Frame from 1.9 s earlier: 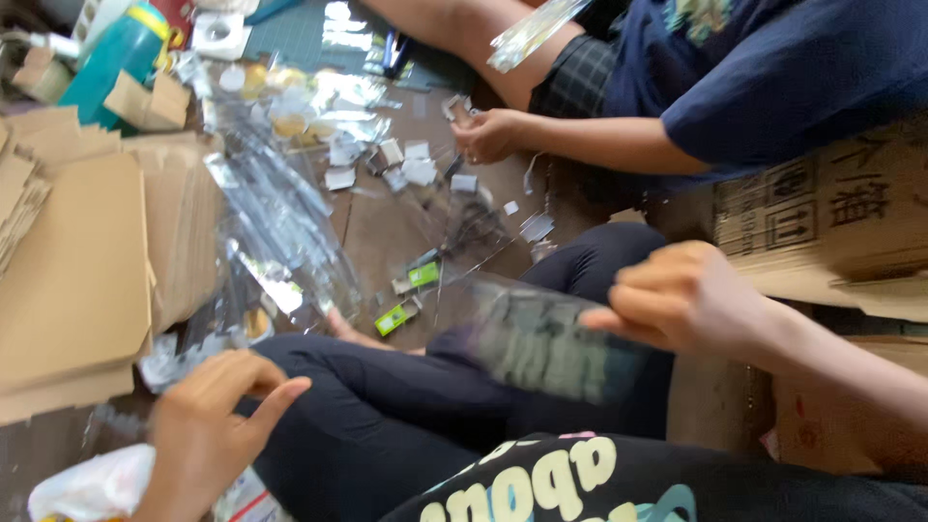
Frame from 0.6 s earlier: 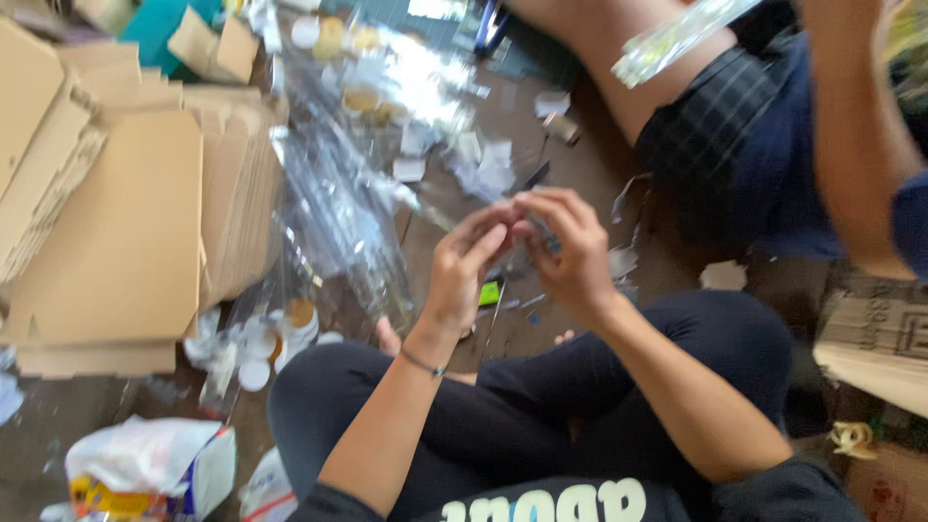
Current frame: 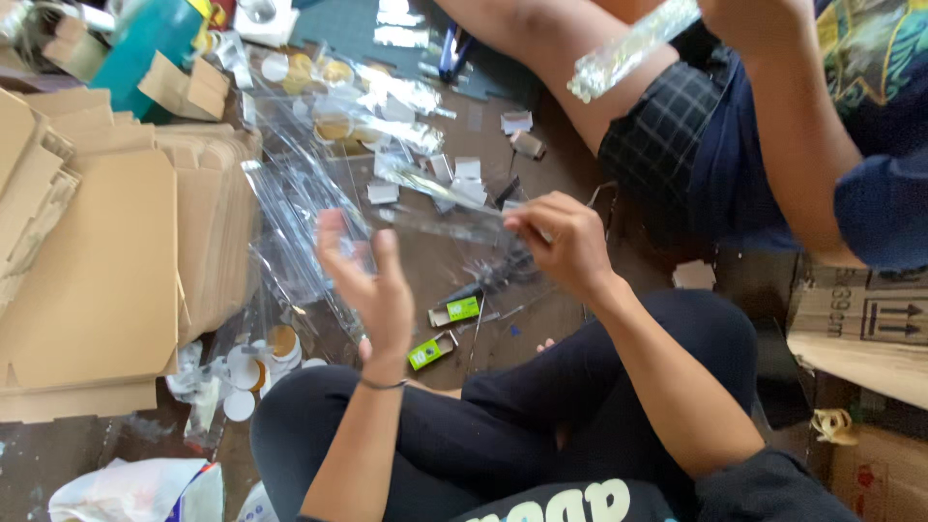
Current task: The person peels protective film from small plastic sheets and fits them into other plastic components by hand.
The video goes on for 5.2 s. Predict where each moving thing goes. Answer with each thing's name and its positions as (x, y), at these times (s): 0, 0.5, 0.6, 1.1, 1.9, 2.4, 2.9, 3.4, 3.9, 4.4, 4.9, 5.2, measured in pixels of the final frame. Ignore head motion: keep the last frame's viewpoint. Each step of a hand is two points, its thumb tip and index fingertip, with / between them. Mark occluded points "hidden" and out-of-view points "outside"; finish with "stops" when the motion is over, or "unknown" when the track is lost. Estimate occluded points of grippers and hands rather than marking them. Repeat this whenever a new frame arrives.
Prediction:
clear plastic sheet: (450, 207) (477, 273) (478, 276) (489, 274) (469, 276) (480, 269) (484, 269) (471, 284) (476, 280) (478, 285) (467, 284) (465, 287)
left hand: (398, 227)/(345, 208) (480, 267)/(476, 268) (477, 270)/(471, 271) (484, 279)/(484, 272) (474, 269)/(472, 271) (477, 267)/(475, 268) (467, 264)/(465, 268) (478, 276)/(476, 276) (467, 298)/(460, 270) (465, 287)/(463, 274) (461, 284)/(459, 273) (447, 290)/(447, 271)
right hand: (504, 218)/(503, 221) (492, 263)/(493, 262) (491, 265)/(488, 258) (498, 271)/(499, 265) (507, 263)/(507, 247) (511, 261)/(517, 254) (511, 252)/(523, 247) (490, 273)/(491, 269) (501, 269)/(497, 251) (483, 271)/(498, 267) (488, 268)/(506, 271) (492, 267)/(514, 274)

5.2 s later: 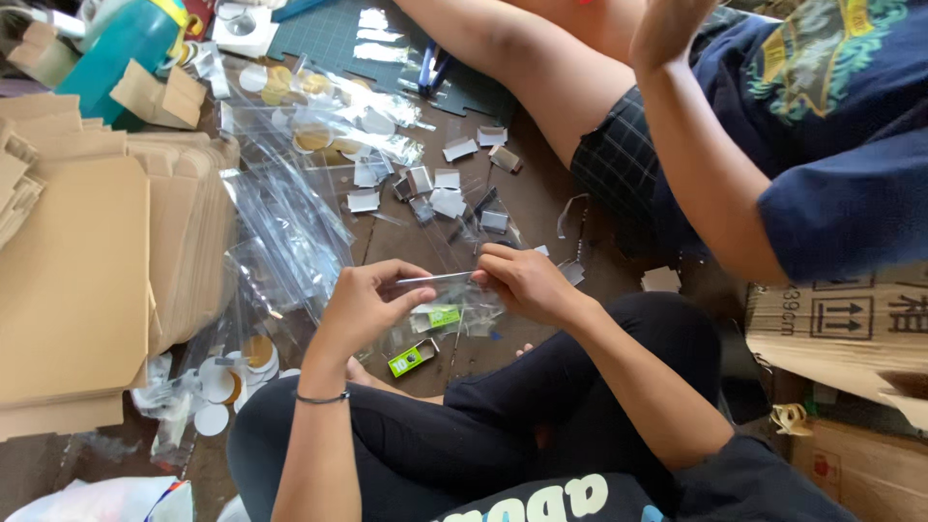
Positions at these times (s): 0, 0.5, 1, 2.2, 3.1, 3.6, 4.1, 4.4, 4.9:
clear plastic sheet: (450, 294) (447, 283) (441, 295) (460, 302) (459, 267) (429, 244) (416, 243) (421, 245) (428, 244)
left hand: (433, 296)/(433, 278) (436, 277)/(430, 262) (438, 276)/(434, 268) (454, 264)/(453, 287) (436, 249)/(399, 241) (468, 266)/(456, 250) (453, 275)/(445, 238) (461, 275)/(452, 250) (462, 270)/(458, 255)
right hand: (475, 275)/(496, 282) (476, 268)/(496, 284) (466, 280)/(474, 278) (459, 281)/(474, 306) (482, 240)/(491, 255) (468, 266)/(449, 254) (457, 271)/(459, 209) (458, 269)/(472, 207) (464, 267)/(467, 239)

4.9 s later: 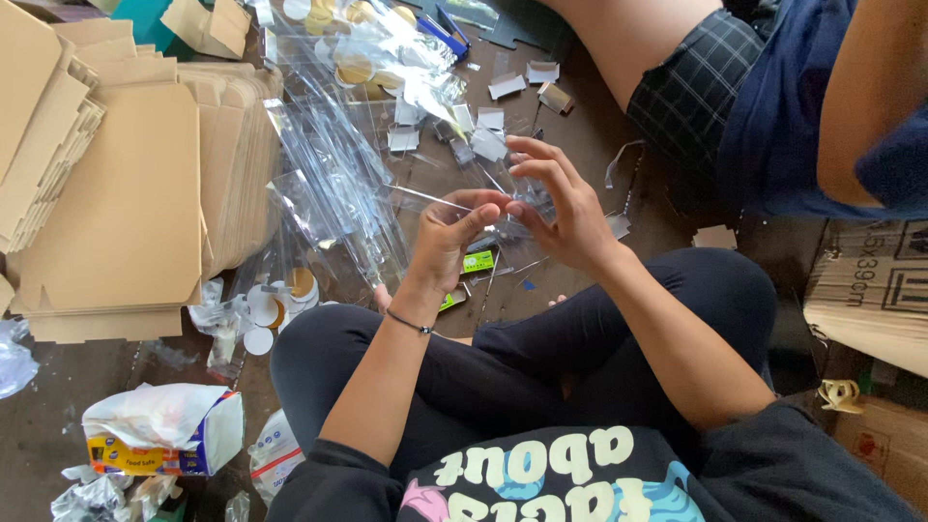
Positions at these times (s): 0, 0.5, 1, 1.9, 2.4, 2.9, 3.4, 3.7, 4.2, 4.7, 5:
clear plastic sheet: (467, 181) (459, 188) (484, 233) (491, 238) (497, 247) (505, 233) (495, 207) (500, 216) (507, 228) (515, 235) (513, 240)
left hand: (501, 211)/(498, 195) (502, 205)/(499, 192) (482, 218)/(484, 198) (486, 242)/(486, 238) (497, 241)/(493, 241) (497, 231)/(493, 230) (484, 208)/(485, 205) (498, 216)/(499, 215) (514, 231)/(509, 230) (512, 229)/(508, 239) (516, 236)/(514, 243)
right hand: (503, 206)/(508, 176) (508, 205)/(511, 201) (506, 234)/(505, 225) (508, 234)/(506, 231) (514, 240)/(509, 233) (529, 214)/(525, 209) (545, 190)/(543, 151) (526, 205)/(521, 180) (524, 214)/(532, 216) (528, 208)/(536, 210) (514, 224)/(523, 228)

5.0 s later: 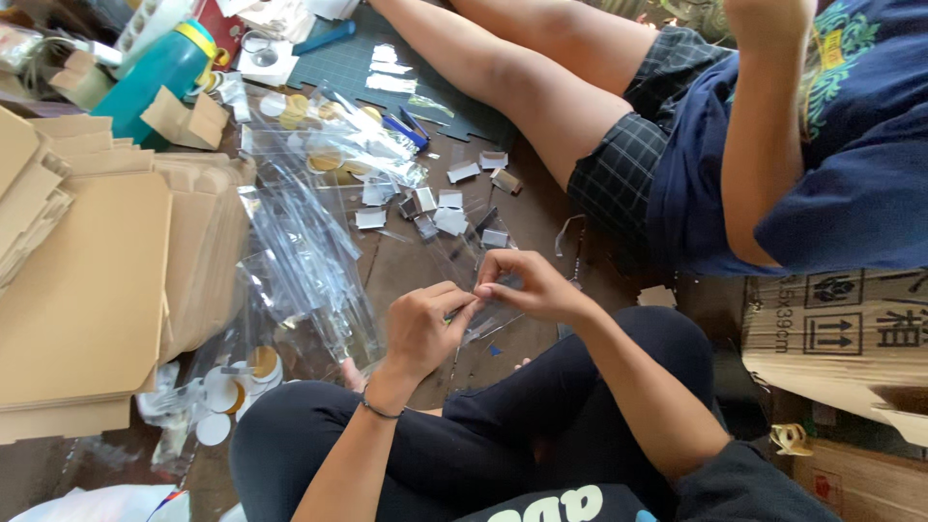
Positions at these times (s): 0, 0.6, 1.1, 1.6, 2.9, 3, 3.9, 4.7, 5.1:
clear plastic sheet: (476, 304) (481, 293) (487, 303) (494, 314) (503, 319) (505, 321) (504, 324) (470, 316) (455, 307)
left hand: (478, 300)/(477, 307) (466, 302)/(464, 296) (477, 316)/(471, 308) (485, 326)/(476, 316) (490, 335)/(484, 322) (490, 336)/(485, 322) (492, 337)/(485, 326) (469, 321)/(459, 320) (453, 312)/(448, 297)
right hand: (476, 289)/(484, 293) (507, 257)/(516, 262) (529, 220)/(526, 241) (492, 220)/(496, 239) (491, 239)/(489, 229) (504, 233)/(505, 225) (489, 259)/(489, 244) (465, 304)/(462, 299) (471, 289)/(478, 285)

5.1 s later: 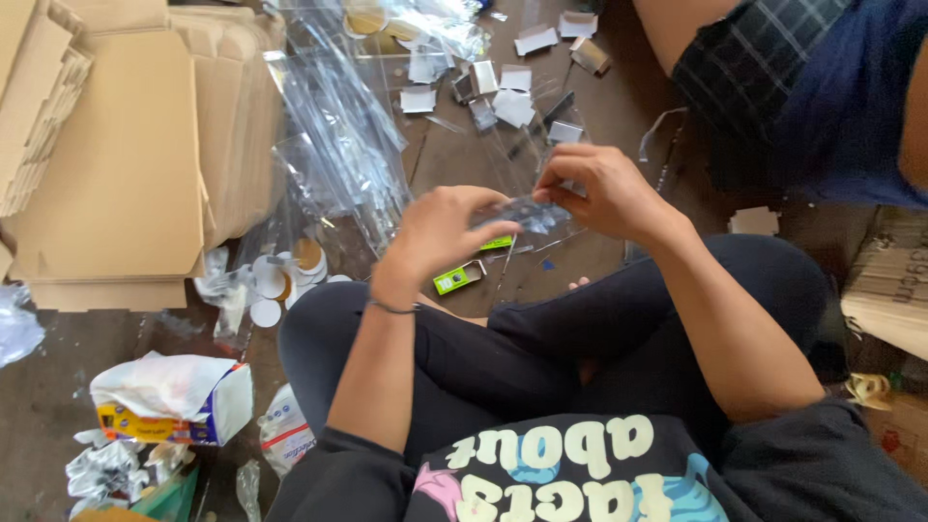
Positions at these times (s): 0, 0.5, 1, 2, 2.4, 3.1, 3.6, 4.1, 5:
clear plastic sheet: (515, 218) (521, 219) (517, 220) (513, 202) (512, 205) (535, 221) (531, 210) (524, 168) (472, 162)
left hand: (512, 223)/(507, 204) (516, 227)/(513, 208) (501, 214)/(487, 211) (506, 202)/(497, 186) (511, 197)/(501, 191) (528, 201)/(515, 203) (520, 188)/(519, 192) (498, 148)/(454, 104) (444, 137)/(469, 115)
right hand: (536, 197)/(544, 193) (525, 207)/(530, 202) (526, 212)/(533, 208) (526, 194)/(533, 193) (524, 195)/(520, 182) (538, 205)/(560, 214) (541, 201)/(551, 205) (568, 154)/(579, 168) (551, 171)/(551, 119)

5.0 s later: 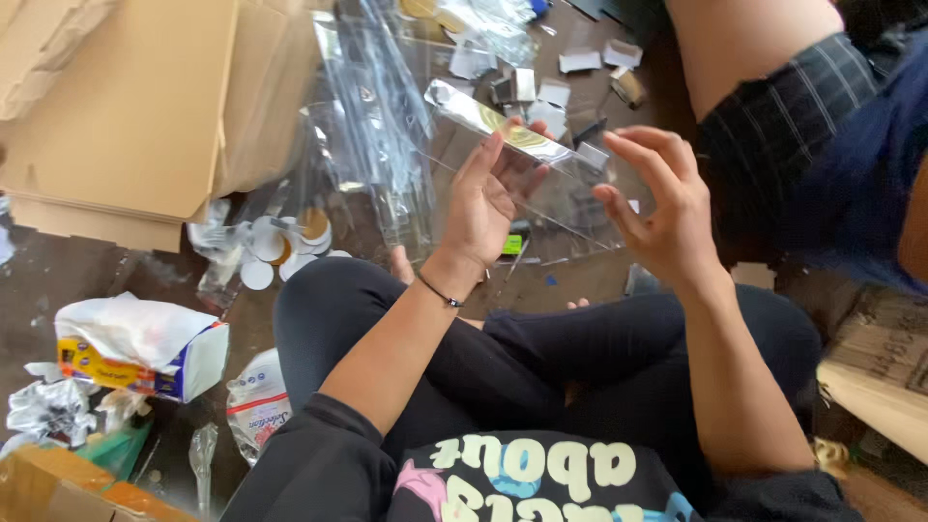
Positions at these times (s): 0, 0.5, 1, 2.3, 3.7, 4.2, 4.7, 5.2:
clear plastic sheet: (515, 162) (526, 174) (531, 177) (496, 156) (490, 154) (501, 126) (494, 135) (506, 148)
left hand: (495, 132)/(520, 117) (491, 131)/(502, 115) (543, 166)/(526, 132) (525, 171)/(518, 149) (518, 146)/(515, 130) (528, 160)/(518, 149) (514, 146)/(513, 143) (532, 162)/(526, 155)
right hand: (593, 186)/(604, 136) (586, 175)/(592, 133) (608, 170)/(641, 109) (593, 176)/(591, 171) (548, 200)/(555, 211) (546, 195)/(554, 214) (542, 196)/(552, 217) (547, 188)/(547, 215)

